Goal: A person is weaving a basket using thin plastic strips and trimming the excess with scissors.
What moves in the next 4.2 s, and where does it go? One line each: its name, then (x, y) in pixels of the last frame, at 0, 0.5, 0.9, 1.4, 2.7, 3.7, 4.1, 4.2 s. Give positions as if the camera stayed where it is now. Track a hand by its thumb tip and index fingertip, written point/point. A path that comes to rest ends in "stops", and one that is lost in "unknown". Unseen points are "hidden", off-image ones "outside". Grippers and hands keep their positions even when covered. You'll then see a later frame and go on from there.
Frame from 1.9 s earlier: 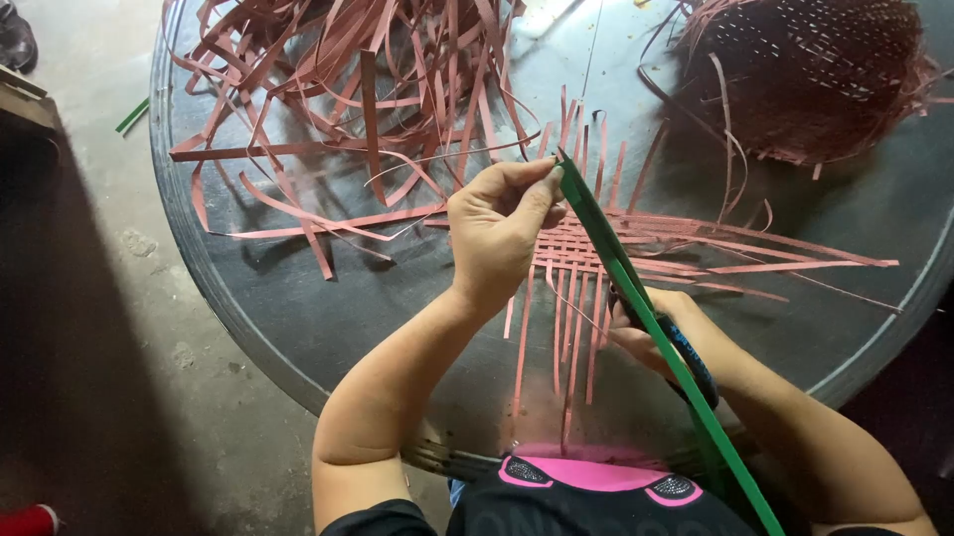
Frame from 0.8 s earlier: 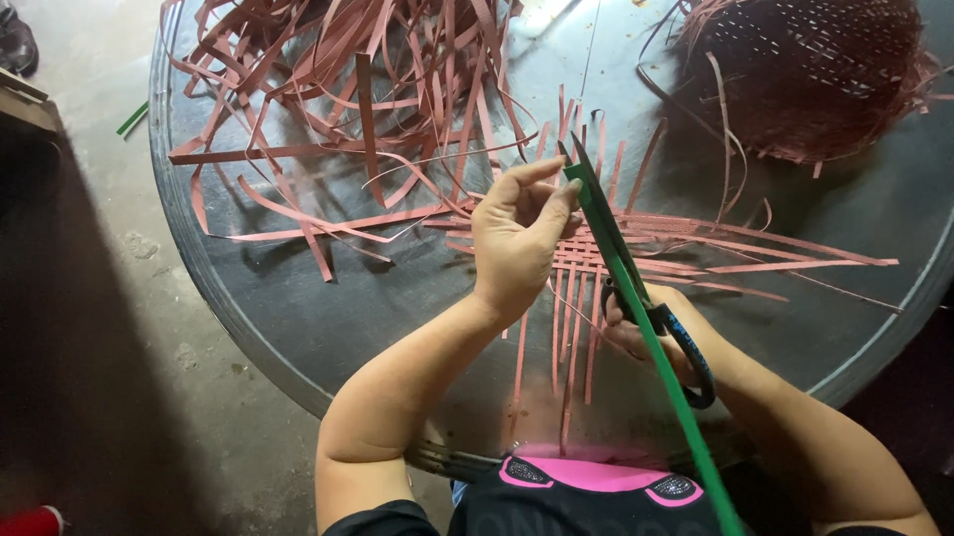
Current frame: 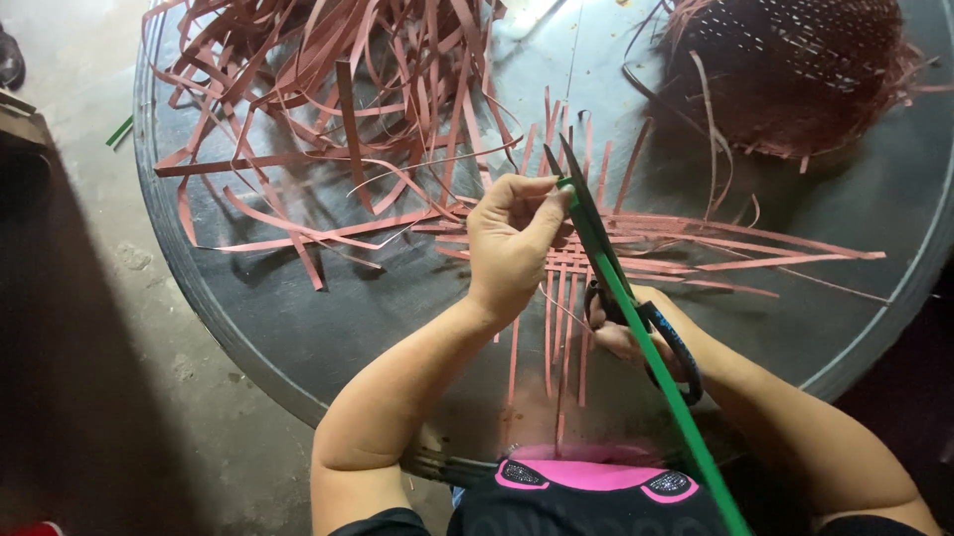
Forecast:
black scissors: (614, 280) (612, 278) (617, 282) (616, 277) (766, 122) (700, 132) stops
green plastic strip: (653, 354) (650, 354) (671, 356) (666, 359) (595, 348) (546, 226) (577, 245) (580, 242)
long green plastic strip: hidden hidden hidden hidden (810, 121) (894, 201) stops
left hand: (567, 189)/(560, 185) (555, 186)/(553, 180) (573, 192)/(571, 189) (569, 192)/(567, 188) (404, 174)/(397, 154) (339, 192)/(334, 189) (424, 205)/(408, 199) (458, 212)/(441, 205)
right hand: (596, 349)/(596, 336) (603, 327)/(603, 341) (599, 353)/(603, 332) (617, 293)/(592, 297) (780, 184)/(817, 155) (667, 246)/(661, 211) (614, 264)/(609, 252) (628, 242)/(619, 234)

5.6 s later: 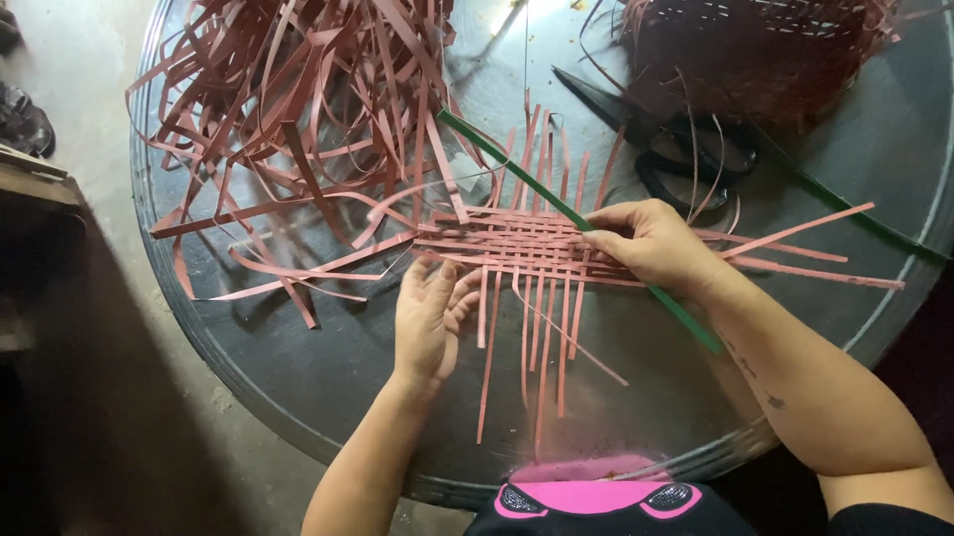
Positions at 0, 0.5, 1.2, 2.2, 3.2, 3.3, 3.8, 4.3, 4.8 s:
green plastic strip: (581, 225) (578, 233) (870, 199) (764, 233) (628, 256) (622, 241) (561, 299) (569, 327) (567, 371)
pink woven basket base: (537, 246) (538, 250) (522, 262) (511, 265) stops
left hand: (451, 260)/(438, 253) (492, 251)/(481, 246) (456, 266)/(457, 255) (453, 275)/(401, 312) (443, 281)/(455, 250) (440, 272)/(444, 238) (431, 264)/(418, 229) (489, 285)/(497, 250) (517, 308)/(528, 277)
right hand: (583, 238)/(572, 222) (578, 254)/(565, 240) (878, 138)/(895, 122) (777, 240)/(749, 217) (625, 244)/(603, 239) (652, 214)/(633, 188) (612, 242)/(593, 193) (626, 243)/(629, 199) (602, 311)/(561, 297)

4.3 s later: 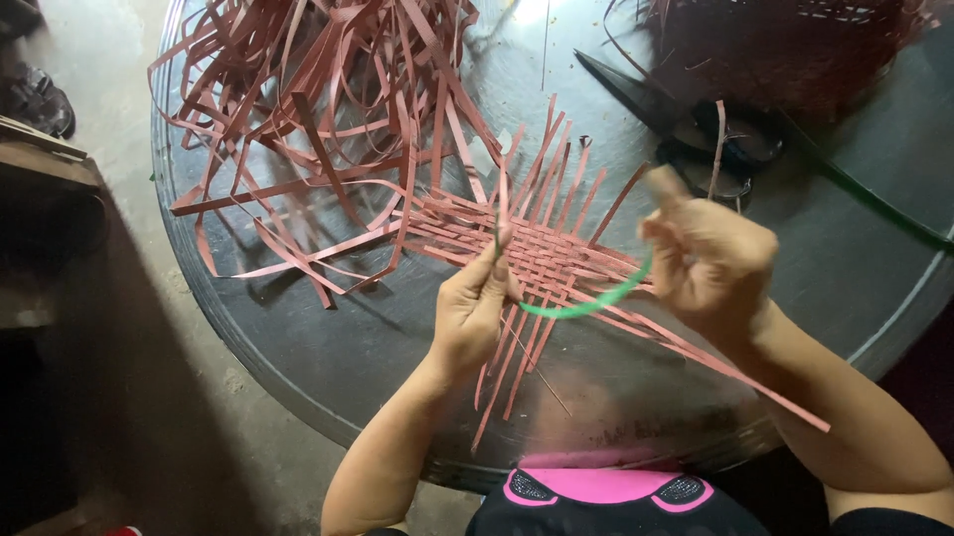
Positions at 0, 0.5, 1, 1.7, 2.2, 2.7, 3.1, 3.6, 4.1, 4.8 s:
green plastic strip: (584, 308) (581, 353) (584, 361) (592, 371) (593, 372) (590, 357) (552, 308) (568, 316) (559, 320) (558, 291)
left hand: (504, 266)/(514, 231) (532, 290)/(544, 259) (549, 311)/(568, 291) (561, 332)/(563, 346) (562, 335)/(587, 329) (548, 325)/(560, 309) (512, 276)/(529, 265) (535, 293)/(548, 277) (526, 292)/(547, 299) (548, 325)/(559, 331)
right hand: (646, 225)/(651, 179) (618, 294)/(578, 279) (609, 308)/(589, 309) (612, 316)/(592, 324) (599, 315)/(606, 322) (583, 302)/(581, 290) (561, 258)/(579, 264) (562, 268)/(570, 263) (562, 277)/(560, 279) (569, 315)/(563, 309)

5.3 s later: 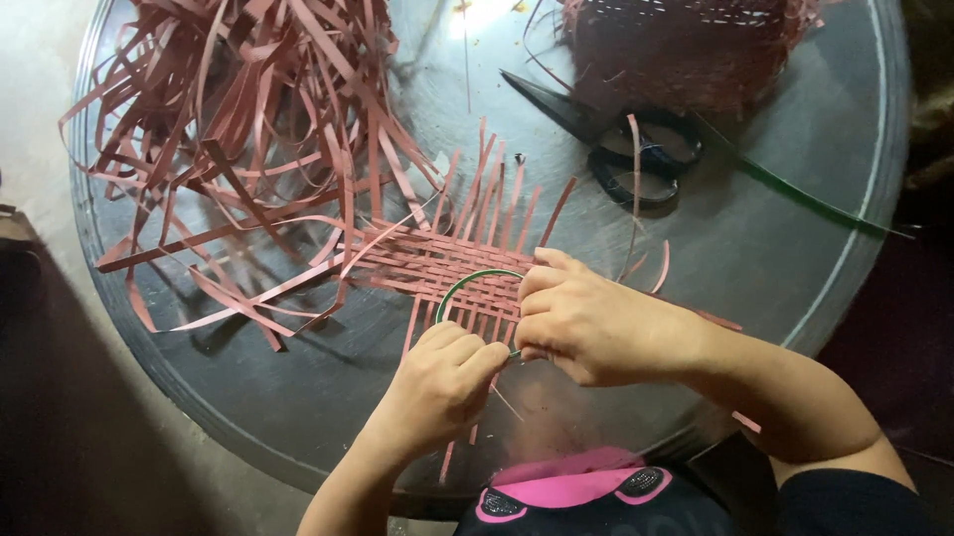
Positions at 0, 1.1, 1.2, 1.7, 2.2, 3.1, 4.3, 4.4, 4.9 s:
green plastic strip: (489, 305) (470, 306) (470, 305) (467, 299) (465, 295) (293, 296) (297, 288) (319, 285) (371, 292)
thin pink plastic strip: hidden hidden hidden hidden hidden hidden hidden (455, 218) (445, 252)
left hand: (480, 352)/(489, 372) (481, 345)/(477, 364) (485, 344)/(479, 361) (479, 342)/(475, 360) (474, 349)/(485, 339) (304, 356)/(327, 352) (305, 344)/(336, 330) (326, 339)/(352, 331) (360, 352)/(380, 352)
right hand: (532, 347)/(538, 356) (533, 334)/(511, 343) (520, 345)/(509, 343) (505, 336)/(509, 335) (507, 333)/(506, 330) (484, 205)/(482, 203) (429, 213)/(416, 201) (490, 211)/(484, 185) (520, 340)/(495, 332)

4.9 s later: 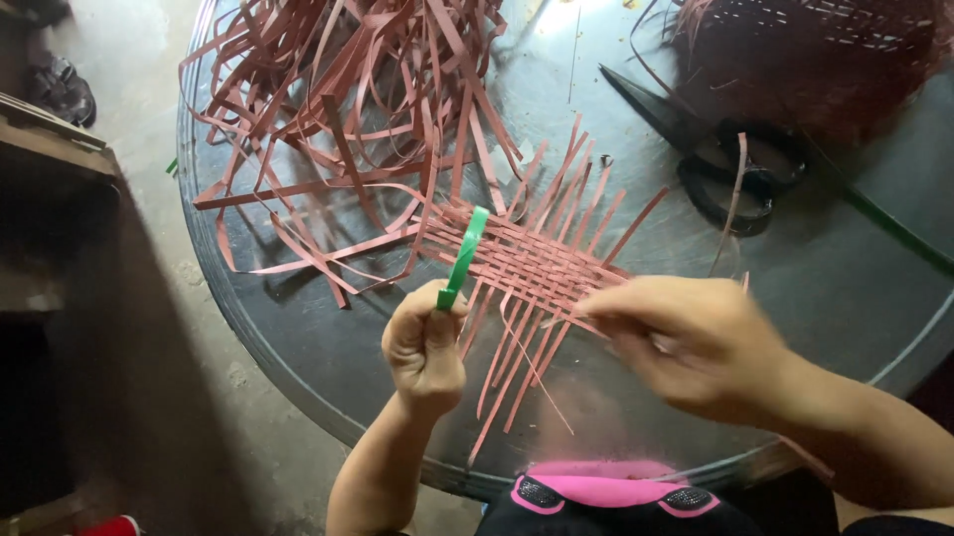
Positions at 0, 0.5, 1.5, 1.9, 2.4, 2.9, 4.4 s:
green plastic strip: (464, 258) (517, 284) (537, 296) (532, 296) (512, 291) (524, 304) (487, 262)
thin pink plastic strip: (553, 228) (536, 260) (534, 244) (534, 236) (541, 224) (641, 266) (565, 298)
left hand: (445, 313)/(462, 317) (507, 336)/(524, 338) (536, 350)/(542, 331) (535, 358)/(538, 342) (512, 353)/(530, 333) (518, 342)/(533, 328) (457, 305)/(462, 270)
right hand: (607, 328)/(583, 315) (538, 341)/(526, 331) (549, 345)/(553, 349) (551, 346)/(547, 357) (551, 351)/(555, 352) (617, 387)/(607, 372) (626, 289)/(621, 301)

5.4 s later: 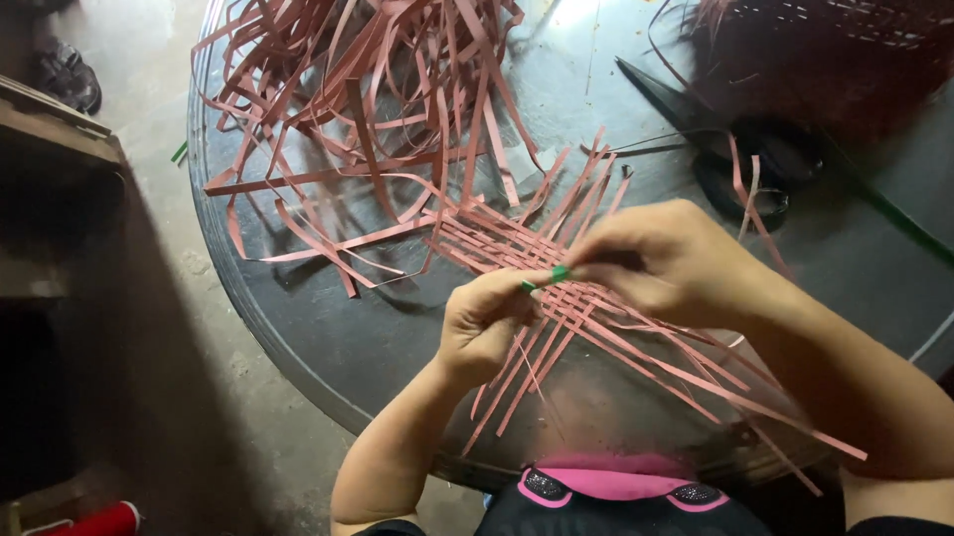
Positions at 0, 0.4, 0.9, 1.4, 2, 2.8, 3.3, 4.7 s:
green plastic strip: (547, 278) (581, 286) (551, 272) (552, 277) (561, 319) (557, 327) (563, 327) (540, 306)
left hand: (522, 306)/(551, 279) (571, 322)/(584, 294) (541, 313)/(567, 310) (562, 328)/(571, 335) (568, 391)/(574, 388) (580, 394)/(588, 401) (585, 396)/(586, 415) (579, 362)/(565, 380)
right hand: (575, 282)/(565, 275) (611, 308)/(606, 314) (580, 323)/(589, 322) (583, 318)/(590, 322) (601, 341)/(595, 370) (602, 361)/(587, 387) (616, 371)/(593, 391) (585, 342)/(571, 307)

